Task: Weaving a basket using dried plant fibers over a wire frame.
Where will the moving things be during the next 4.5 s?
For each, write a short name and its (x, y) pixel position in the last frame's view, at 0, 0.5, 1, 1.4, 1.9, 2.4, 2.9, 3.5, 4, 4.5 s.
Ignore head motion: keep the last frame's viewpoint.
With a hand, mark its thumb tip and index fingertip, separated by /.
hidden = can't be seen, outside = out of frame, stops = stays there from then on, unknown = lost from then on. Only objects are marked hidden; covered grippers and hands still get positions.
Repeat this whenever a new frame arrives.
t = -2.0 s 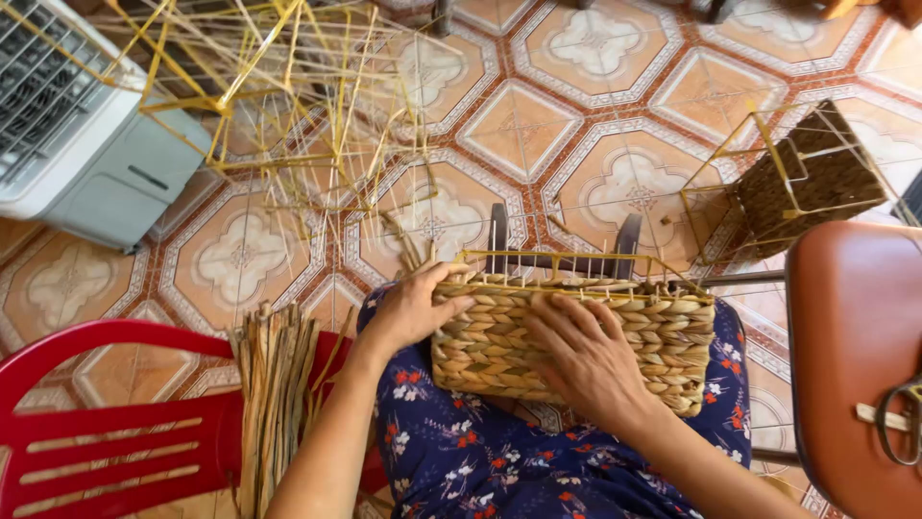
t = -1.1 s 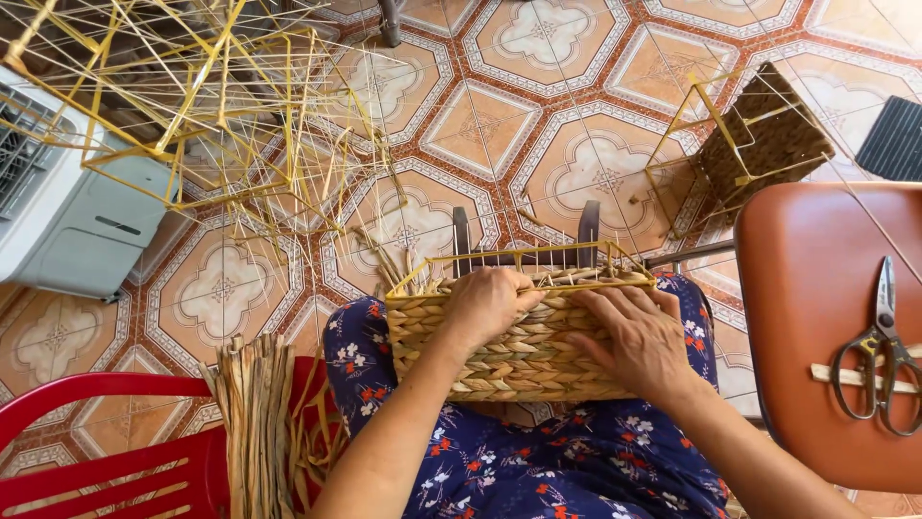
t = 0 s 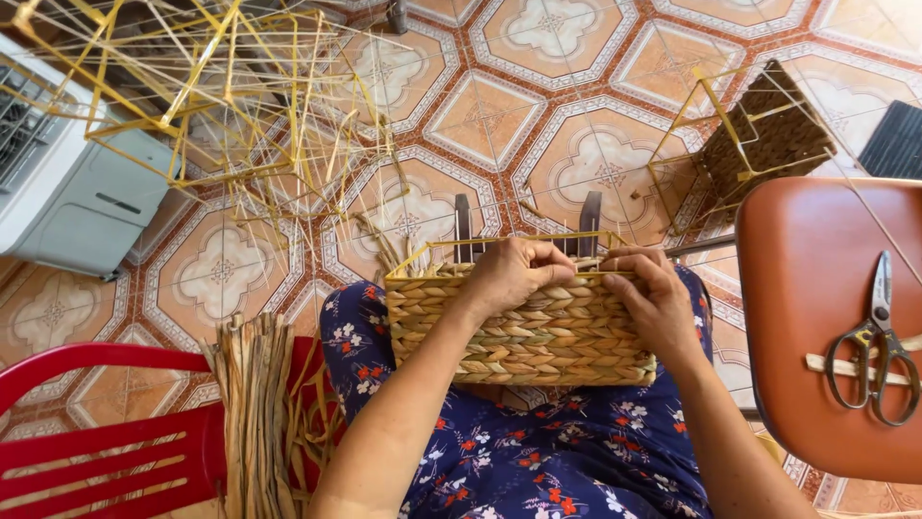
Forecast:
woven basket with yellow wire frame: (521, 317) (473, 361) (468, 369) (490, 345) (558, 309) (576, 375) (521, 387) (528, 399) (505, 427) (508, 409)
left hand: (571, 277)/(572, 267) (376, 322)/(361, 301) (402, 353)/(371, 323) (555, 304)/(554, 276) (602, 287)/(589, 264) (359, 269)/(384, 284) (369, 282)/(395, 305) (384, 296)/(408, 308) (428, 377)/(426, 385) (336, 366)/(352, 348)
right hand: (608, 281)/(609, 268) (557, 290)/(556, 262) (443, 321)/(442, 297) (622, 373)/(589, 350) unknown

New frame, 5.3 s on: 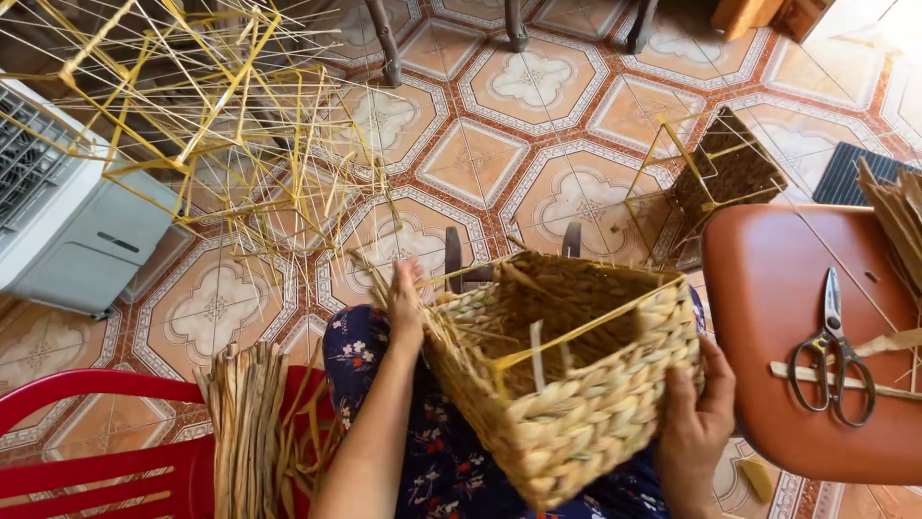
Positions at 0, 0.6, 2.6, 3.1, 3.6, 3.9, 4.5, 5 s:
woven basket with yellow wire frame: (555, 368) (523, 369) (496, 395) (496, 395) (502, 398) (520, 393) (519, 383) (518, 377)
dried plant fiber strand: hidden hidden (182, 371) (576, 445) (625, 421) (660, 403) (628, 410) (521, 370)
left hand: (397, 266)/(417, 260) (376, 283)/(410, 259) (196, 387)/(223, 375) (520, 502)/(517, 477) (449, 429)/(458, 409) (472, 397)/(467, 365) (463, 391)/(452, 397) (367, 448)/(362, 456)
right hand: (684, 368)/(697, 338) (620, 414)/(642, 379) unknown

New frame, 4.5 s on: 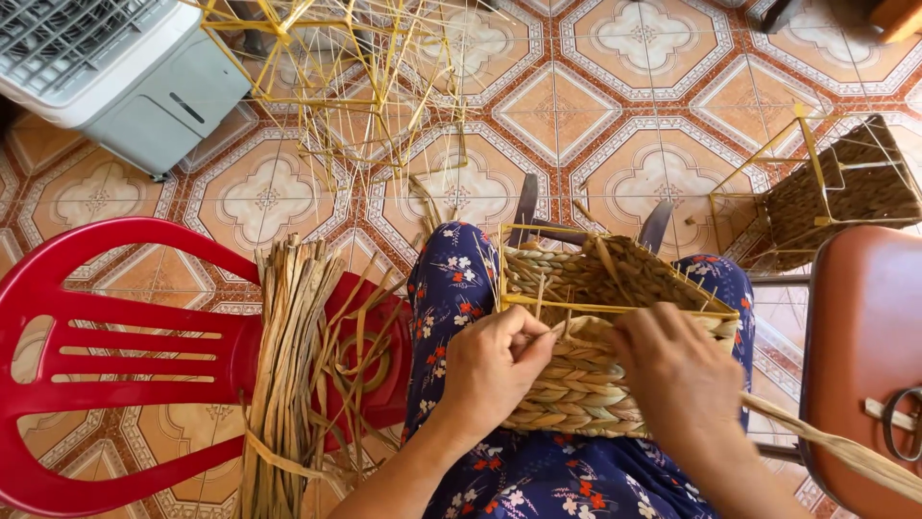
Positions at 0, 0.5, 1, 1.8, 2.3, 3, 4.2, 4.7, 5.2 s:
woven basket with yellow wire frame: (617, 339) (611, 334) (611, 339) (609, 347) (613, 353) (615, 347) (621, 358) (617, 346) (621, 343)
dried plant fiber strand: (728, 392) (611, 329) (622, 354) (436, 374) (510, 376) (448, 344) (499, 378) (501, 368) (496, 377)
left hand: (548, 334)/(536, 337) (437, 365)/(429, 372) (531, 382)/(532, 338) (468, 363)/(480, 333) (532, 346)/(537, 331) (487, 374)/(482, 331) (505, 333)/(519, 318) (481, 316)/(490, 316) (421, 347)/(425, 343)
right hand: (608, 334)/(630, 333) (594, 345)/(588, 319) (583, 355)/(591, 338) (541, 355)/(543, 339) (562, 338)/(562, 325) (549, 332)/(554, 317) (550, 382)/(528, 329) (592, 356)/(571, 332) (633, 355)/(620, 334)

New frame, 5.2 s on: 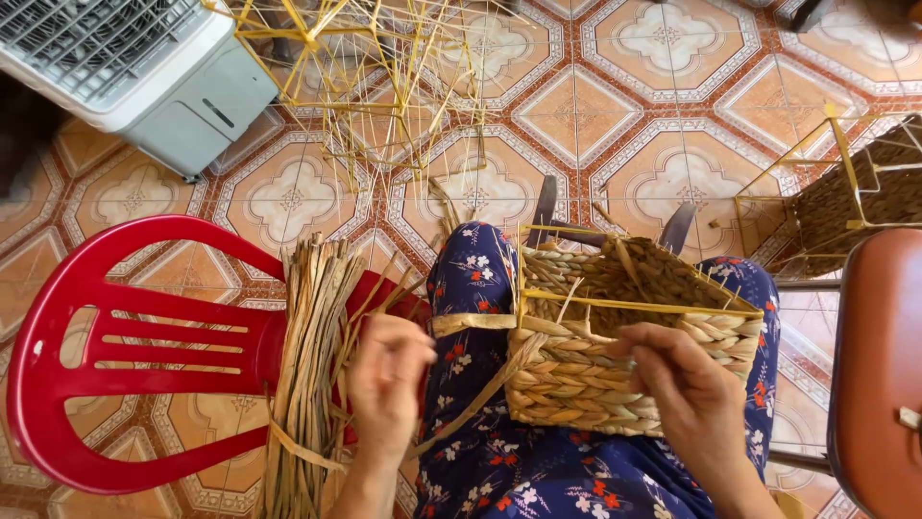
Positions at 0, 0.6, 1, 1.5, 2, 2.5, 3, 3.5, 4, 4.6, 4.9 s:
woven basket with yellow wire frame: (631, 339) (629, 348) (636, 347) (618, 299) (578, 290) (589, 279) (578, 288) stops
dried plant fiber strand: (507, 369) (503, 344) (506, 328) (583, 272) (654, 318) (642, 273) (757, 246) (659, 247) (722, 254) (742, 253) (717, 236)
left hand: (434, 338)/(437, 335) (512, 359)/(508, 327) (514, 328)/(504, 321) (453, 243)/(457, 228) (479, 250)/(472, 238) (518, 249)/(497, 223) (697, 291)/(701, 275) (665, 276)/(658, 272) (683, 286)/(675, 283) (705, 291)/(703, 284) (684, 277)/(687, 249)
right hand: (643, 350)/(630, 330) (547, 332)/(540, 316) (514, 335)/(526, 329) (680, 262)/(689, 255) (731, 287)/(724, 273) (722, 287)/(725, 273) (734, 289)/(730, 286) (725, 279)/(720, 272) (725, 287)/(724, 258) (703, 271)/(699, 268) (690, 279)/(688, 265)

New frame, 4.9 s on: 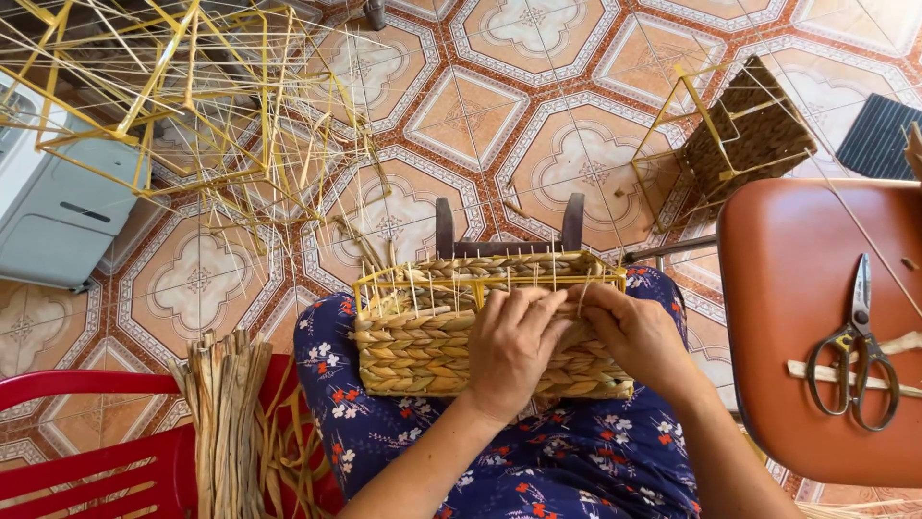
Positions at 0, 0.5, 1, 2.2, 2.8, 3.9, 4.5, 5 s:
woven basket with yellow wire frame: (493, 329) (496, 330) (539, 335) (560, 324) (500, 335) (500, 335) (498, 334) (505, 337)
dried plant fiber strand: (565, 310) (550, 351) (517, 408) (514, 416) (514, 416) hidden (527, 268) (597, 253)
long dried plant fiber strand: hidden hidden hidden (97, 355) (419, 381) (421, 373) (395, 405) (416, 427)
left hand: (570, 323)/(563, 295) (546, 334)/(533, 325) (436, 387)/(434, 372) (96, 354)/(94, 340) (589, 340)/(593, 320) (546, 364)/(571, 307) (568, 327)/(561, 309) (583, 330)/(584, 318)
right hand: (585, 312)/(579, 296) (586, 298)/(597, 297) (627, 301)/(633, 290) (718, 319)/(706, 314) (607, 316)/(613, 301) (605, 297)/(615, 293) (576, 312)/(582, 304) (593, 308)/(592, 302)

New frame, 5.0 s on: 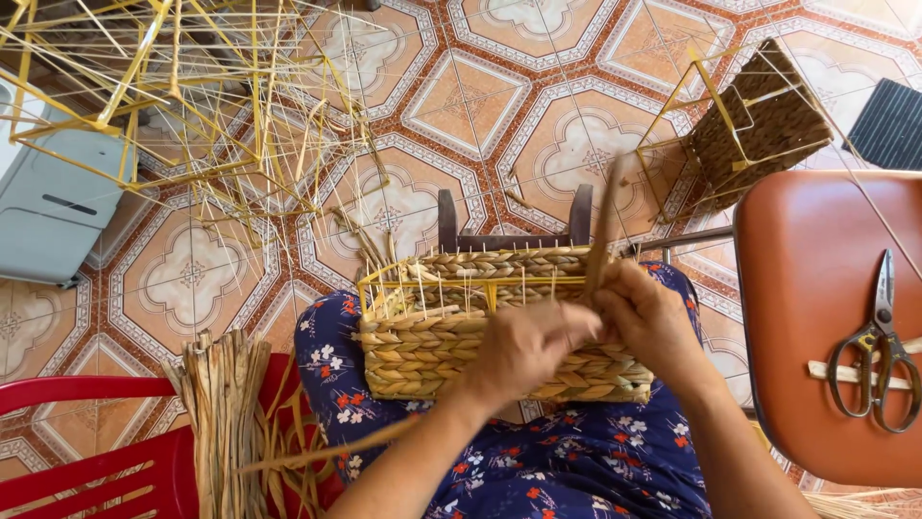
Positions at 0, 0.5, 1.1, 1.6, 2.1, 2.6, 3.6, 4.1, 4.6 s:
woven basket with yellow wire frame: (504, 326) (504, 323) (504, 324) (509, 324) (510, 321) (513, 322) (522, 322) (530, 320) (522, 318)
dried plant fiber strand: (602, 238) (549, 312) (534, 308) (454, 311) (468, 309) (460, 310) (475, 313) (446, 317) (425, 319)
long dried plant fiber strand: (418, 421) (535, 318) (401, 321) (406, 206) (379, 248) (353, 208) (365, 237) (388, 398) (367, 406)
left hand: (588, 318)/(589, 306) (543, 328)/(529, 305) (527, 321)/(526, 300) (542, 297)/(539, 299) (516, 309)/(504, 293) (491, 326)/(507, 304) (479, 321)/(467, 299) (385, 421)/(363, 418) (489, 363)/(496, 305)
right hand: (596, 295)/(595, 289) (578, 293)/(581, 286) (550, 316)/(549, 295) (569, 299)/(571, 287) (554, 305)/(556, 295) (561, 296)/(562, 280) (529, 306)/(526, 295) (524, 300)/(532, 291) (536, 299)/(534, 285)

